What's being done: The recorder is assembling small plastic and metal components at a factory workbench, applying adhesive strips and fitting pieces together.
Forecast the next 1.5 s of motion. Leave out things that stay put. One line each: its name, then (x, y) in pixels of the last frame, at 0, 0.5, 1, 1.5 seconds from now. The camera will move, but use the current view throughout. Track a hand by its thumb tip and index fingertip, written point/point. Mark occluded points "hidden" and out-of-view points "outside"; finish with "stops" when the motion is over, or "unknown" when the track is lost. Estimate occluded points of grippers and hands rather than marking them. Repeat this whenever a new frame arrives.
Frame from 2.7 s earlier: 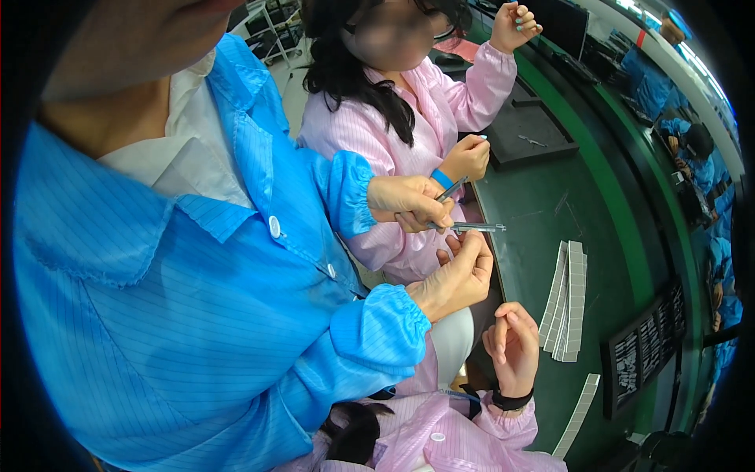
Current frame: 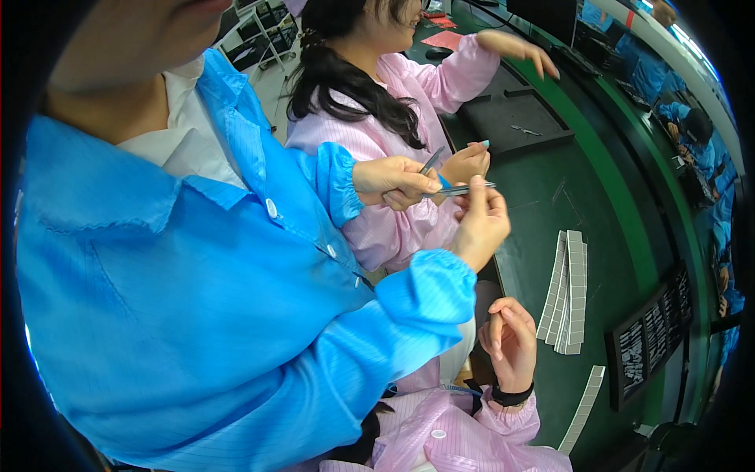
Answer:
slim dark plastic and metal component: (464, 189) (515, 186) (532, 196) hidden
slim dark plastic and metal component: (429, 163) (421, 186) (455, 211) (435, 261)
left hand: (475, 198)/(465, 198) (528, 212)/(530, 209) (509, 233)/(509, 218) (437, 285)/(437, 273)

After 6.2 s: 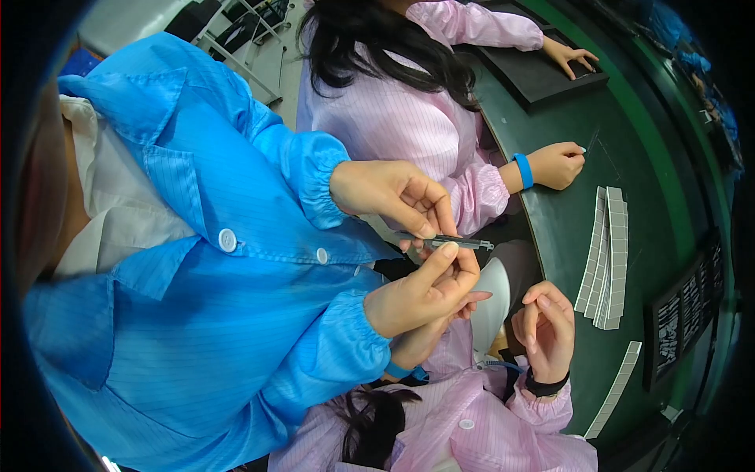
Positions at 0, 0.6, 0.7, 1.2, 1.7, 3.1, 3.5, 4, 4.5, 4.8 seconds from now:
slim dark plastic and metal component: (451, 243) (453, 235) (450, 235) (477, 205) (492, 197) (562, 226) (569, 223) stops
slim dark component with thin wire: hidden hidden hidden hidden hidden (678, 253) (616, 165) (562, 150) (556, 160) (556, 164)
left hand: (472, 285)/(445, 254) (455, 267)/(439, 246) (453, 266)/(439, 245) (473, 242)/(492, 233) (550, 237)/(560, 239) (658, 262)/(658, 250) (580, 165)/(587, 166) (532, 158)/(536, 159) (533, 177)/(530, 174) (531, 170)/(534, 172)
right hand: (545, 295)/(528, 300) (541, 296)/(522, 299) (540, 297)/(521, 299) (542, 297)/(524, 300) (577, 328)/(560, 331) unknown

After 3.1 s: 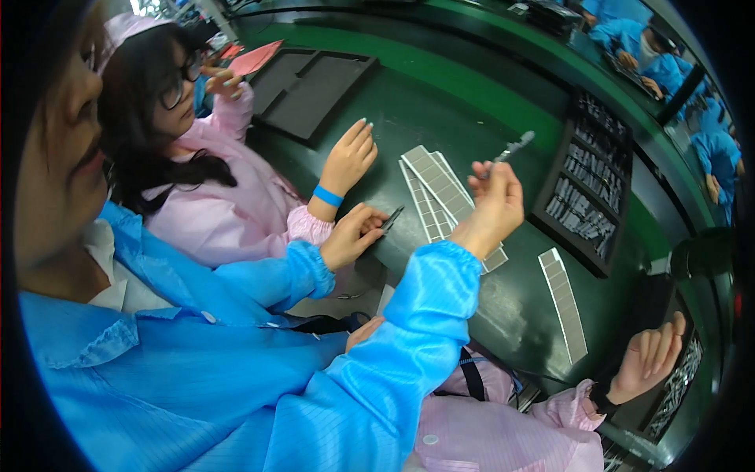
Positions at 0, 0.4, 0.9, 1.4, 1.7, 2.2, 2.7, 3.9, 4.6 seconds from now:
slim dark component with thin wire: (507, 152) (346, 154) (322, 175) (327, 183) (331, 185) (333, 189) (333, 192) (340, 196) (338, 195)
left hand: (491, 177)/(482, 169) (338, 173)/(339, 171) (319, 193)/(318, 192) (328, 204)/(321, 204) (323, 201)/(322, 201) (326, 207)/(324, 209) (327, 206)/(326, 207) (329, 222)/(322, 220) (327, 225)/(324, 222)
right hand: (679, 332)/(679, 329) (555, 287)/(549, 295) (528, 273)/(521, 283) (520, 270)/(513, 281) (518, 268)/(511, 277) (519, 266)/(513, 272) (520, 266)/(515, 273) unknown

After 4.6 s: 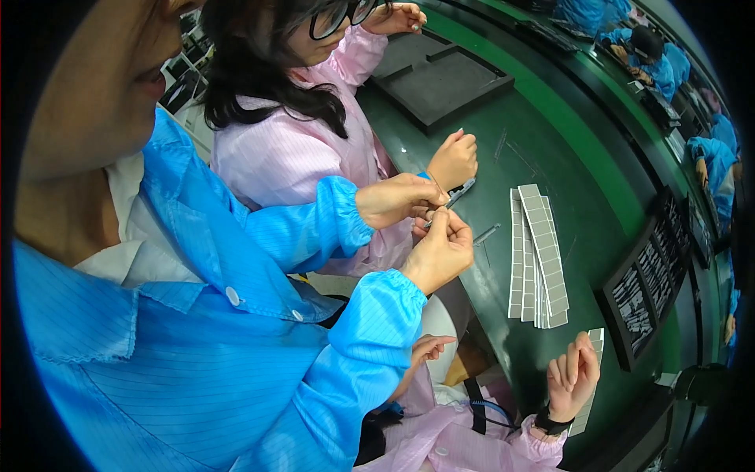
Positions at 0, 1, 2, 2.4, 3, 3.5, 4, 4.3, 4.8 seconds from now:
slim dark component with thin wire: (453, 197) (448, 194) (498, 151) (504, 167) (497, 182) (498, 179) (488, 172) (479, 164) (476, 166)
white backing sheet of gray adhesive pads: (545, 247) (547, 237) (479, 227) (461, 227) (453, 230) (457, 228) (460, 224) (458, 222) (452, 224)
left hand: (424, 221)/(421, 216) (550, 250)/(550, 245) (493, 231)/(499, 230) (503, 203)/(504, 200) (500, 218)/(501, 213) (498, 209)/(497, 214) (494, 223)/(493, 223) (477, 230)/(474, 222) (468, 232)/(464, 230)
right hand: (587, 342)/(581, 347) (590, 351)/(585, 354) (596, 358)/(591, 360) unknown

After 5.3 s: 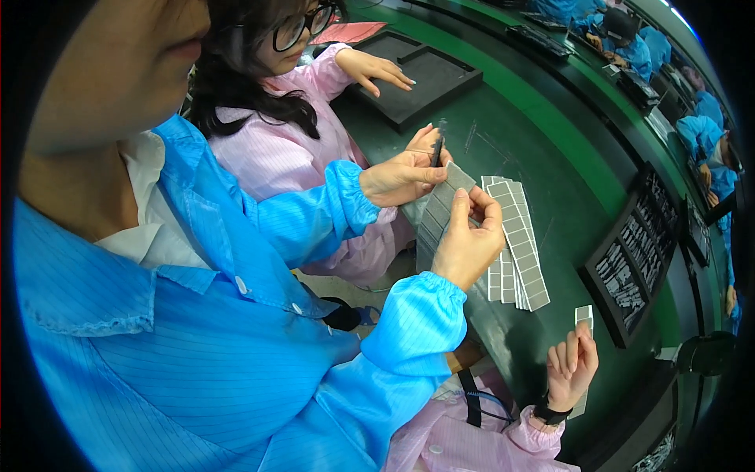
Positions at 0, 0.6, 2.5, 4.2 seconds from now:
slim dark component with thin wire: (436, 151) (430, 144) (428, 146) (472, 170)
white backing sheet of gray adhesive pads: (438, 212) (413, 208) (409, 196) (475, 209)
small gray adhesive pad: hidden (444, 174) hidden (513, 205)
left hand: (453, 200)/(456, 195) (440, 201)/(446, 204) (457, 169)/(458, 169) (497, 224)/(495, 223)

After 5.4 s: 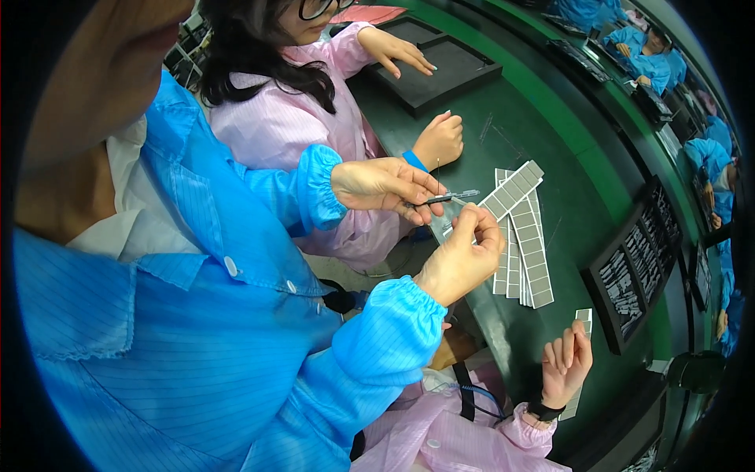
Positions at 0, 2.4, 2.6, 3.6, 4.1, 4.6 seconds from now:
small gray adhesive pad: (459, 202) (450, 188) (470, 155) (442, 197) stops
left hand: (458, 224)/(471, 217) (457, 202)/(457, 202) (475, 181)/(479, 181) (446, 209)/(457, 202) (448, 210)/(458, 207) (448, 210)/(455, 209)

